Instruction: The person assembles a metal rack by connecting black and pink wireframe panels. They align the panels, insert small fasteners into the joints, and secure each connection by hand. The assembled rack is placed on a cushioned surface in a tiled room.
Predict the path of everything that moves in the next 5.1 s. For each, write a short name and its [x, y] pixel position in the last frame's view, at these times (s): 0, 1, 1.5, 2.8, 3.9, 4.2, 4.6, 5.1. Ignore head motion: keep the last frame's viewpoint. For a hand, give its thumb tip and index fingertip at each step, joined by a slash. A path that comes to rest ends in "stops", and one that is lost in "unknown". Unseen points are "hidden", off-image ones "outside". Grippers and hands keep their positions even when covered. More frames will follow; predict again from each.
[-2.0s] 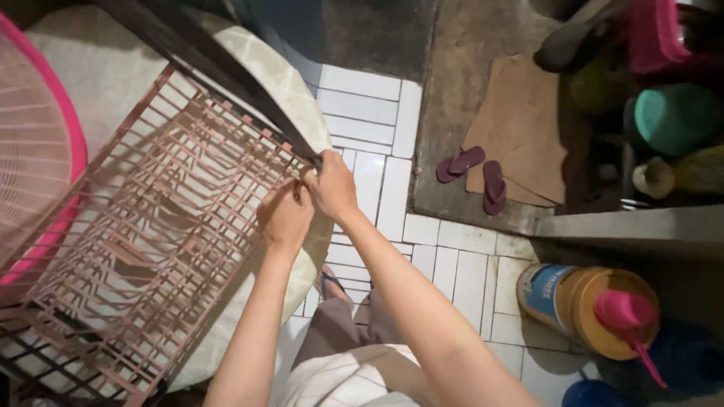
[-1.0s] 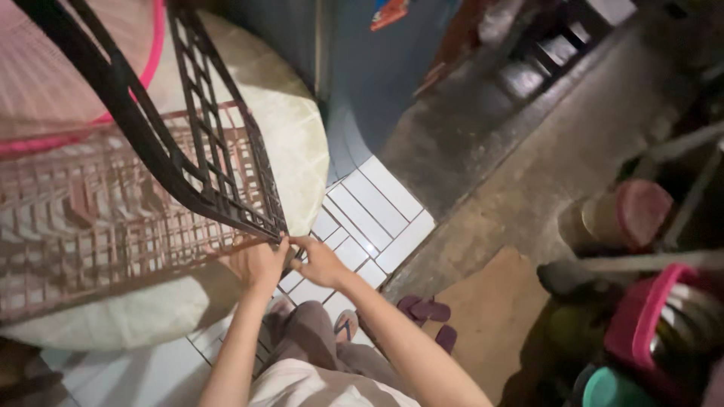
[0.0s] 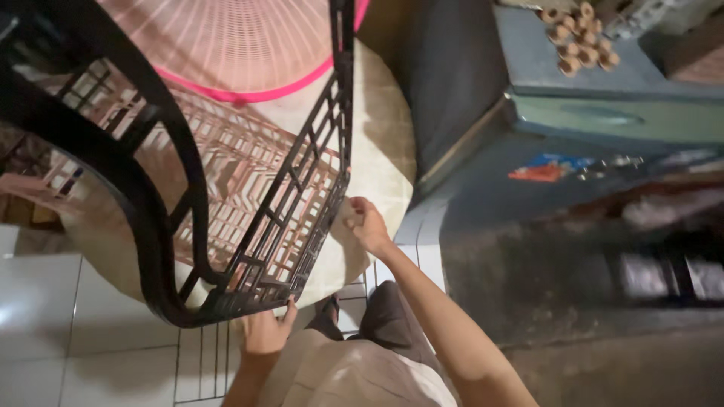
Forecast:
black plastic lattice side panel: [266, 203] [269, 159] [270, 171] [270, 162] [239, 146] [242, 159] [230, 157] [273, 173]
pink wireframe dish tray: [215, 187] [228, 145] [229, 148] [218, 142] [219, 143] [228, 139] [238, 141] [250, 135]
left hand: [291, 299]/[276, 286] [342, 183]/[333, 172] [346, 196]/[341, 188] [322, 250]/[302, 244] [318, 250]/[285, 264] [369, 192]/[331, 183] [358, 194]/[346, 192] [363, 212]/[350, 205]
right hand: [346, 220]/[351, 204] [357, 196]/[346, 190] [355, 204]/[349, 201] [341, 197]/[347, 196] [345, 194]/[342, 191] [352, 197]/[344, 190] [357, 198]/[352, 191] [363, 198]/[360, 193]

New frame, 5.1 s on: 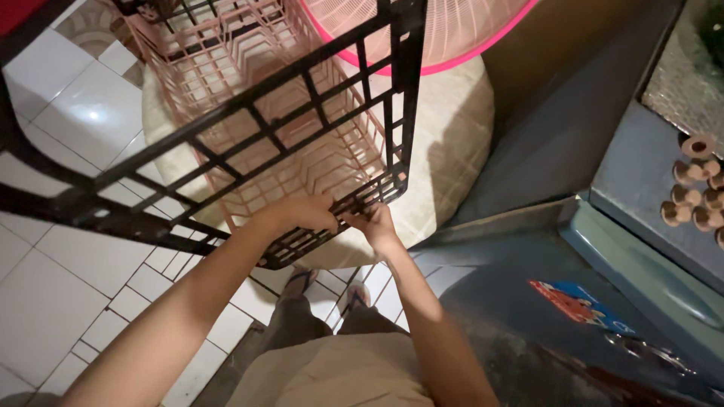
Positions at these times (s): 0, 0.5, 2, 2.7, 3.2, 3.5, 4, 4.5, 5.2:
black plastic lattice side panel: [277, 141] [273, 153] [269, 134] [272, 126] [273, 126] [274, 122] [268, 123] stops
pink wireframe dish tray: [271, 96] [266, 106] [284, 121] [287, 112] [283, 112] [285, 109] [283, 114] [290, 116] [281, 121]
left hand: [330, 230]/[328, 214] [348, 221]/[341, 215] [331, 205]/[326, 196] [337, 195]/[329, 187] [337, 196]/[329, 183] [338, 202]/[331, 183] [332, 205]/[331, 190] [335, 203]/[327, 193] [337, 200]/[329, 188]
right hand: [346, 217]/[346, 210] [349, 217]/[357, 210] [348, 214]/[356, 205] [320, 223]/[332, 209] [326, 224]/[333, 205] [327, 223]/[335, 207] [351, 206]/[358, 200] [348, 205]/[359, 202] [348, 207]/[366, 189]

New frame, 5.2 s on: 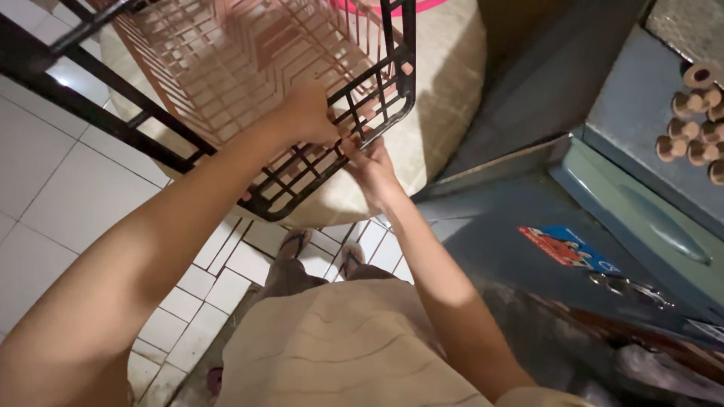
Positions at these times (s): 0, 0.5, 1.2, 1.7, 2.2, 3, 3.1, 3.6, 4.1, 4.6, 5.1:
black plastic lattice side panel: [249, 45] [244, 38] [242, 38] [228, 34] [247, 40] [253, 20] [251, 23] [304, 54] [314, 91] [319, 116] [442, 190]
pink wireframe dish tray: [266, 45] [251, 49] [244, 48] [215, 45] [216, 48] [226, 45] [223, 48] [251, 61] [283, 54] [285, 59] [496, 205]
left hand: [333, 137]/[324, 125] [330, 138]/[320, 127] [329, 137]/[320, 128] [315, 210]/[302, 197] [283, 170]/[282, 168] [264, 168]/[267, 159] [271, 171]/[269, 165] [271, 199]/[241, 175] [255, 198]/[258, 184] [294, 212]/[279, 195] [505, 259]/[511, 247]
right hand: [344, 144]/[364, 124] [341, 146]/[333, 132] [346, 139]/[337, 130] [339, 142]/[326, 137] [325, 129]/[318, 125] [324, 129]/[312, 114] [326, 132]/[313, 118] [357, 155]/[351, 148] [361, 177]/[353, 167] [715, 157]/outside [700, 168]/outside

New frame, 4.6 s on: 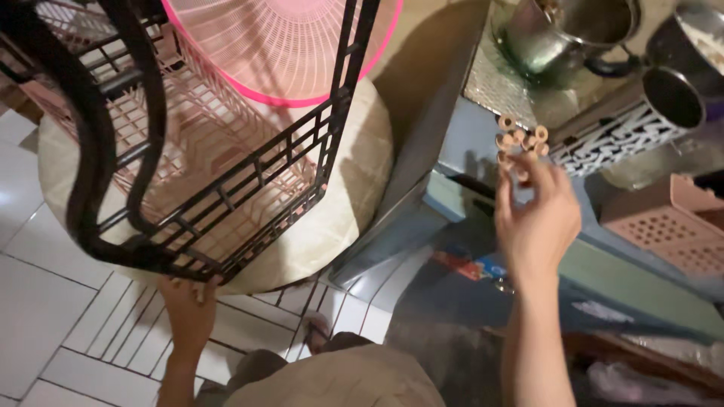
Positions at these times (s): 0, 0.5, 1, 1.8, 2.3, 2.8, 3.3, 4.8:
black plastic lattice side panel: [232, 187] [292, 207] [292, 207] [299, 195] [292, 187] [282, 191] [284, 187] [274, 199]
pink wireframe dish tray: [192, 141] [289, 192] [289, 192] [284, 178] [284, 177] [266, 183] [260, 176] [244, 186]
small peach plastic nut: hidden [527, 182] [349, 273] [275, 293] [268, 284] [276, 277] [278, 277] [279, 266]
left hand: [216, 282]/[200, 267] [397, 278]/[399, 267] [299, 314]/[294, 306] [262, 287]/[262, 269] [257, 284]/[255, 266] [265, 276]/[267, 268] [263, 275]/[260, 271] [265, 269]/[264, 261]
right hand: [501, 173]/[508, 162] [510, 185]/[522, 175] [350, 280]/[354, 265] [273, 303]/[278, 292] [269, 292]/[277, 283] [277, 280]/[283, 272] [274, 283]/[288, 272] [278, 269]/[281, 267]

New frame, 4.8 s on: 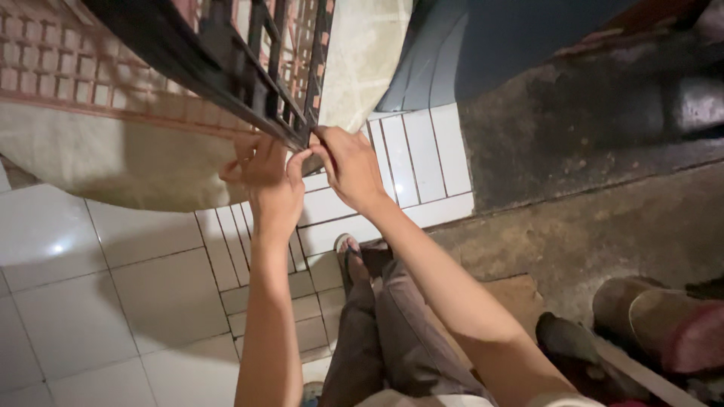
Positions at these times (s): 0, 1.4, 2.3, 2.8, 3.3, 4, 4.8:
black plastic lattice side panel: [232, 51] [232, 38] [237, 29] [225, 19] [183, 29] outside outside
pink wireframe dish tray: [141, 57] [124, 36] [114, 21] [108, 18] [147, 22] outside outside
left hand: [302, 154]/[294, 145] [304, 155]/[304, 153] [309, 157]/[302, 150] [308, 153]/[300, 148] [313, 160]/[301, 152] [480, 160]/[459, 138] outside
right hand: [316, 145]/[318, 140] [319, 154]/[323, 140] [321, 138]/[318, 154] [321, 133]/[321, 144] [319, 146]/[316, 153] [586, 77]/[584, 75] outside

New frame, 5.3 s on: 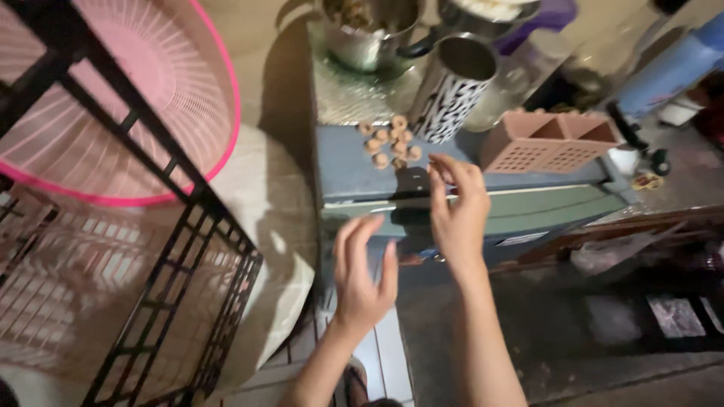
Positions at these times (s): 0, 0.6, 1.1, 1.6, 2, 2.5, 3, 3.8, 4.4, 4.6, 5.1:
black plastic lattice side panel: [147, 288] [164, 332] [143, 355] [105, 348] [100, 351] [107, 340] [110, 344] [105, 341] [91, 349] [91, 348] [85, 349]
pink wireframe dish tray: [79, 288] [85, 298] [100, 286] [82, 299] [87, 289] [85, 286] [87, 288] [90, 285] [81, 292] stops
small peach plastic nut: [432, 167] [306, 332] [311, 353] [251, 300] stops
left hand: [386, 245]/[374, 220] [265, 270]/[246, 261] [267, 288]/[255, 278] [240, 297]/[240, 294] stops
right hand: [431, 172]/[432, 155] [303, 340]/[299, 325] [310, 358]/[306, 349] [260, 304]/[260, 296] [253, 297]/[256, 288] [253, 295]/[261, 290] [256, 289]/[257, 295] [255, 290]/[255, 303] [251, 294]/[253, 295] stops

